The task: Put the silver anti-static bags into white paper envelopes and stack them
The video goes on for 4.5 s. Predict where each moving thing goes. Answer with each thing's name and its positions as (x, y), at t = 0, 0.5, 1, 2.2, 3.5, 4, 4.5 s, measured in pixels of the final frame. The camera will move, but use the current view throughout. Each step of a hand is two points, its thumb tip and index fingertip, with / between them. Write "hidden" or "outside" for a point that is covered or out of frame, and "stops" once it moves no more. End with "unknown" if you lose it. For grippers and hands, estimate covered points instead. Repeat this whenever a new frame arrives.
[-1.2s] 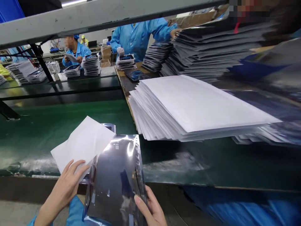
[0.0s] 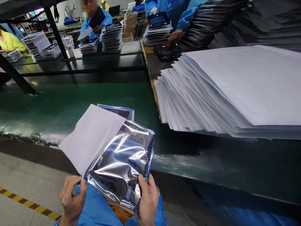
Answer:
silver anti-static bag: (123, 163) (130, 166) (95, 217) hidden hidden hidden hidden
white paper envelope: (92, 137) (100, 139) (76, 168) (101, 222) (95, 204) (64, 206) outside
left hand: (82, 179)/(84, 182) (84, 183)/(85, 186) (57, 188)/(61, 182) outside (77, 197)/(73, 199) unknown
right hand: (140, 174)/(139, 170) (131, 182)/(136, 173) (142, 200)/(137, 198) outside/(136, 222) (123, 218)/(120, 204) (88, 225)/(86, 203) unknown

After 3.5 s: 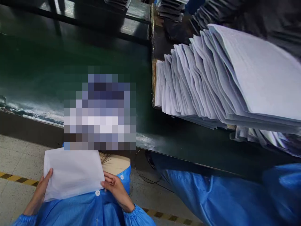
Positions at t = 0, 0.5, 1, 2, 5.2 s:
white paper envelope: (74, 173) (40, 181) outside (267, 72) (267, 72)
white paper envelope: (69, 111) (69, 111) (69, 111) (68, 105) (93, 88)
right hand: (101, 183)/(99, 172) (68, 196)/(67, 175) outside (134, 125)/(131, 124) unknown

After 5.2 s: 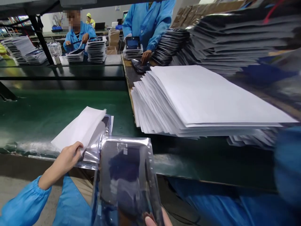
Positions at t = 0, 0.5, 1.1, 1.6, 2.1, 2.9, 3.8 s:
silver anti-static bag: hidden hidden (108, 167) (103, 166) (104, 167) (78, 189) outside
white paper envelope: (80, 129) (80, 131) (70, 144) (69, 147) (65, 148) (51, 167) (78, 206)
left hand: (80, 149)/(84, 147) (80, 155)/(88, 144) (64, 178)/(62, 181) (65, 185)/(65, 184) (63, 189)/(64, 190) (46, 198)/(45, 189) unknown

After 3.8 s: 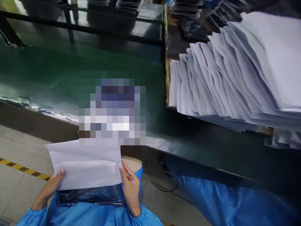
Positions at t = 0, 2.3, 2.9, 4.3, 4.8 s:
white paper envelope: (87, 163) outside outside stops
white paper envelope: (140, 90) (140, 90) (77, 122) (83, 97) (87, 93)
right hand: (120, 166)/(119, 160) outside (138, 120)/(136, 115) unknown

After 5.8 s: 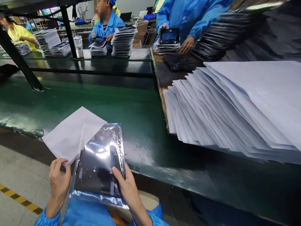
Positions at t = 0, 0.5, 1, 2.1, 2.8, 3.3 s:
silver anti-static bag: (100, 164) (101, 156) (107, 153) outside outside outside
white paper envelope: (74, 134) (72, 135) (77, 136) (88, 181) (98, 200) (97, 194)
left hand: (66, 165)/(67, 162) (68, 169)/(68, 169) (71, 173)/(72, 174) unknown
right hand: (115, 166)/(115, 156) (114, 161)/(114, 155) (116, 162)/(115, 159) (131, 195)/(126, 187) (131, 221)/(127, 215) outside/(124, 214)

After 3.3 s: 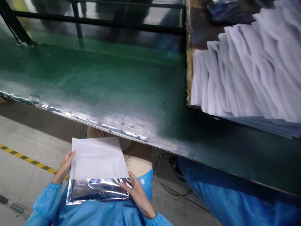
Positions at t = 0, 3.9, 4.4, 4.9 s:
white paper envelope: (98, 159) hidden outside outside

